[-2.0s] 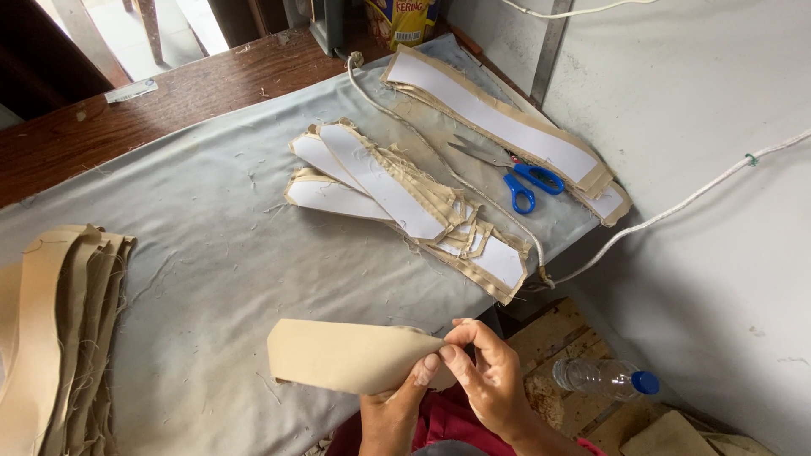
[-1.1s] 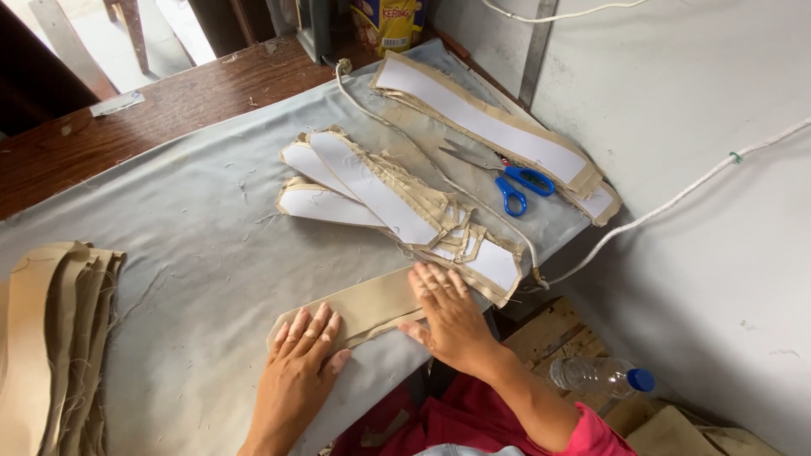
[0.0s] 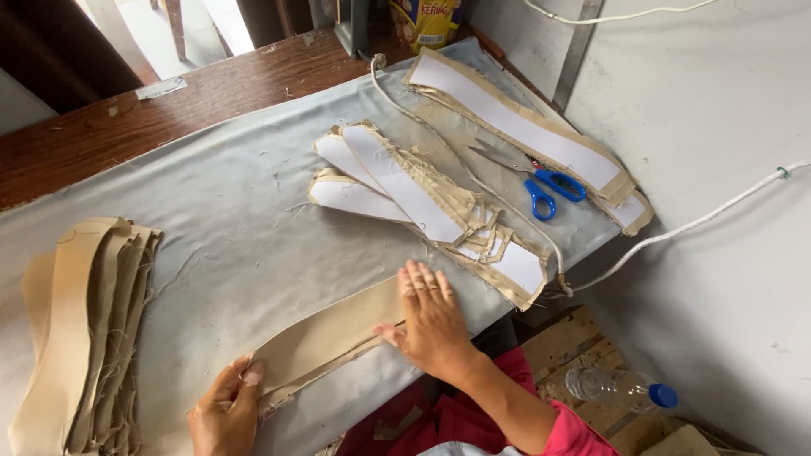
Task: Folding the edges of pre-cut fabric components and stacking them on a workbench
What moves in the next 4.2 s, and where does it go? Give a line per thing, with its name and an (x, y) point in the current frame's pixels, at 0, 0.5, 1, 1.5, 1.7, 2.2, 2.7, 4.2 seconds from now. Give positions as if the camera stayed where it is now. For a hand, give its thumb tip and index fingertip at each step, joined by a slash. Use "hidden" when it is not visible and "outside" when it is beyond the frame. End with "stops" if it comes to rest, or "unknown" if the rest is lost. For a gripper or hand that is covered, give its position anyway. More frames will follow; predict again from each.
beige fabric cuff piece with white interfacing: (336, 336) (318, 305) outside (74, 277) stops
beige fabric cuff piece with white interfacing: (403, 184) (403, 184) (403, 184) (403, 184) (403, 184) (403, 184) (402, 185) (446, 307)
left hand: (258, 369)/(253, 363) (213, 338)/(224, 322) (16, 422)/outside outside (75, 304)/(50, 261) (142, 272)/(124, 242) (367, 317)/(360, 283) (398, 284)/(427, 286)
right hand: (375, 328)/(400, 271) (426, 349)/(444, 291) (426, 349)/(444, 293) (429, 350)/(445, 293) (432, 347)/(448, 293) (433, 347)/(438, 297) (439, 244)/(446, 224) (479, 323)/(499, 351)

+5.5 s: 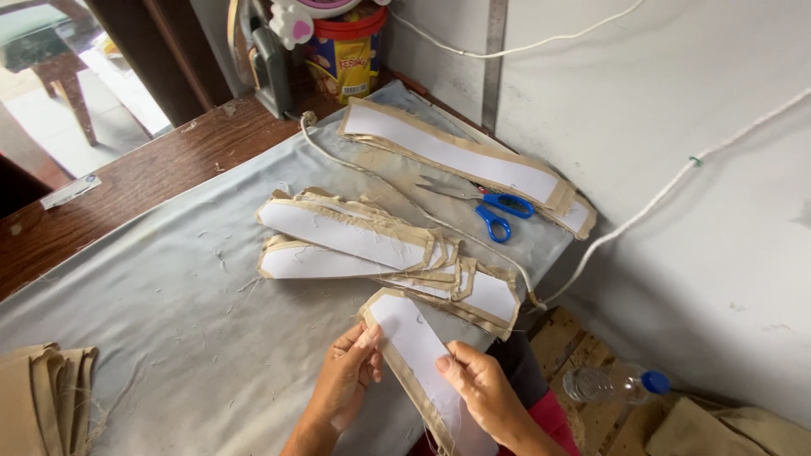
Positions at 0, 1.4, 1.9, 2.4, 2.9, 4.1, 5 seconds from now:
beige fabric cuff piece with white interfacing: (421, 365) (399, 409) (407, 417) (410, 409) (416, 400) (379, 385) (417, 407)
left hand: (377, 329)/(386, 336) (393, 347)/(394, 351) (397, 356)/(390, 367) (387, 352)/(384, 346) (377, 339)/(368, 334) (359, 326)/(344, 286) (394, 361)/(402, 321)
right hand: (439, 360)/(454, 381) (411, 355)/(397, 342) (403, 351)/(381, 359) (409, 362)/(421, 368) (430, 345)/(441, 351) (446, 384)/(404, 368) (421, 332)/(414, 341)

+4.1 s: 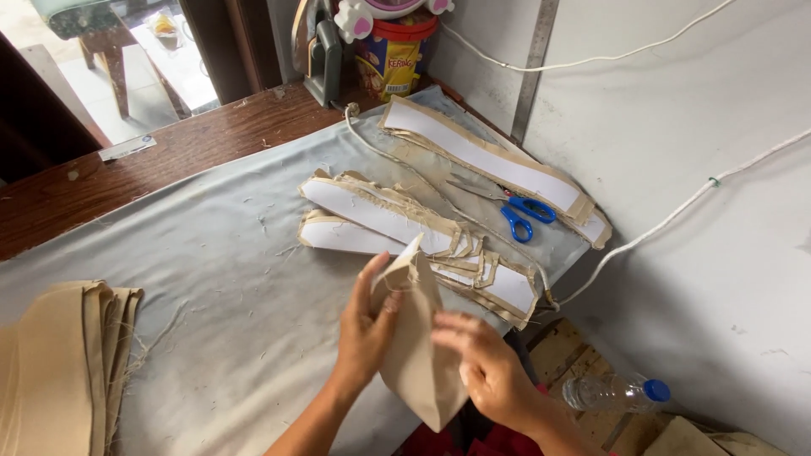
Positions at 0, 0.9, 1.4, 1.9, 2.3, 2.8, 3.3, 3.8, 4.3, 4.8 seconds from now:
beige fabric cuff piece with white interfacing: (418, 342) (449, 367) (451, 370) (456, 372) (435, 362) (458, 375) (466, 383) (406, 319) (408, 295) (412, 294)
left hand: (399, 293)/(387, 257) (423, 333)/(435, 295) (434, 315)/(432, 351) (446, 346)/(458, 359) (408, 300)/(446, 309) (440, 325)/(444, 312) (441, 333)/(434, 340) (324, 263)/(327, 299) (295, 259)/(297, 297) (306, 257)/(309, 296)
right hand: (472, 356)/(437, 334) (456, 305)/(447, 313) (459, 294)/(454, 306) (467, 303)/(457, 314) (468, 312)/(456, 291) (454, 319)/(442, 318) (456, 323)/(453, 338) (477, 354)/(490, 367) (500, 339)/(494, 326) (500, 307)/(492, 316)

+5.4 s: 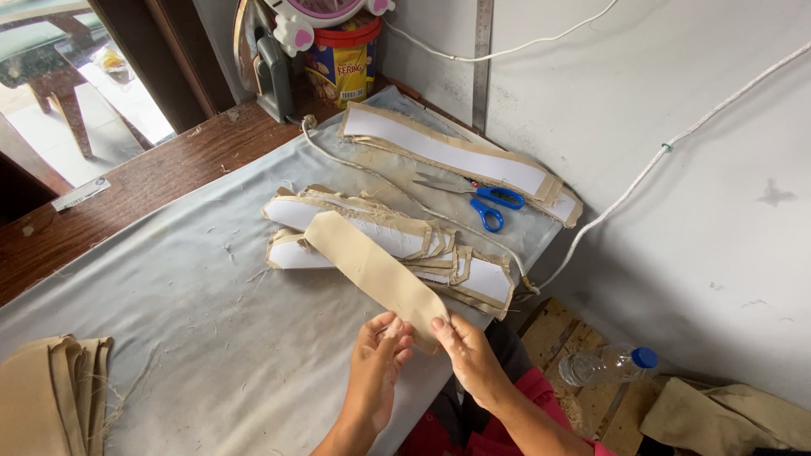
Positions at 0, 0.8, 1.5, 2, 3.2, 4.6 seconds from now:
beige fabric cuff piece with white interfacing: (376, 276) (394, 297) (387, 307) (353, 312) (343, 366) outside
left hand: (396, 322)/(393, 316) (423, 336)/(427, 328) (433, 363)/(441, 345) (418, 334)/(420, 323) (282, 405)/(284, 391) outside
right hand: (435, 321)/(420, 331) (427, 316)/(406, 305) (392, 309)/(379, 305) (449, 312)/(430, 323) (393, 312)/(379, 294) (455, 390)/(456, 341)

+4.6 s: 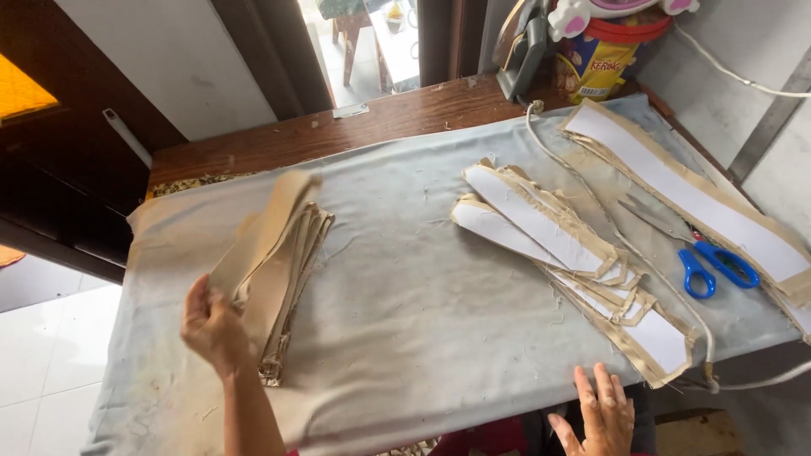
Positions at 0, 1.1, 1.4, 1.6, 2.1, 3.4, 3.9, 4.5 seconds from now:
beige fabric cuff piece with white interfacing: (535, 219) (528, 217) (524, 225) (498, 256) (487, 334) (477, 340) stops
left hand: (218, 292)/(207, 276) (476, 259)/(484, 252) (498, 282)/(507, 283) (495, 276)/(492, 252) (488, 322)/(504, 323) (480, 262)/(482, 262) (484, 264)/(487, 265) (484, 263)/(481, 269)
right hand: (551, 416)/(577, 374) (581, 255)/(589, 248) (582, 271)/(586, 275) (518, 314)/(514, 319) (553, 343)/(555, 345) (511, 263)/(504, 253) (499, 266)/(493, 255) (508, 263)/(491, 258)

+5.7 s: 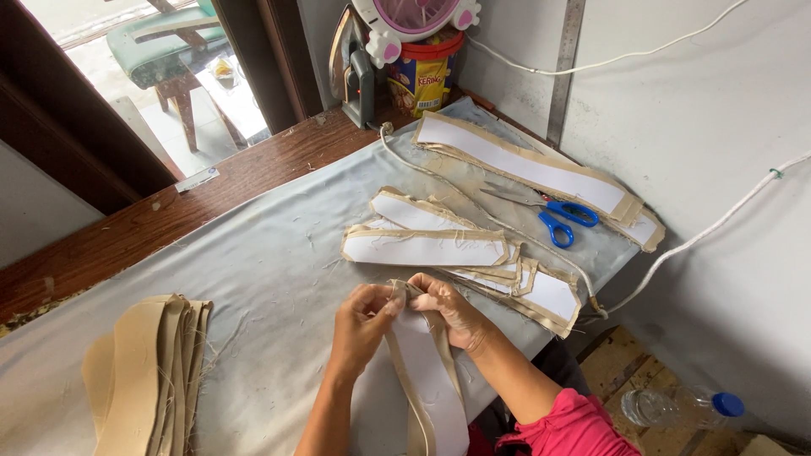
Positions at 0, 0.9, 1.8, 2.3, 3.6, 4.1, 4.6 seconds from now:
beige fabric cuff piece with white interfacing: (427, 374) (418, 377) (411, 359) (433, 355) (457, 363) (460, 375) (438, 369)
left hand: (400, 300)/(401, 300) (388, 306)/(397, 289) (386, 287)/(389, 279) (398, 308)/(384, 261) (396, 289)/(411, 311) (418, 313)/(429, 316) (407, 298)/(411, 302)
right hand: (411, 303)/(411, 293) (417, 304)/(404, 299) (464, 374)/(466, 401) (414, 294)/(408, 272) (414, 276)/(427, 301) (424, 277)/(418, 292) (434, 297)/(425, 296)

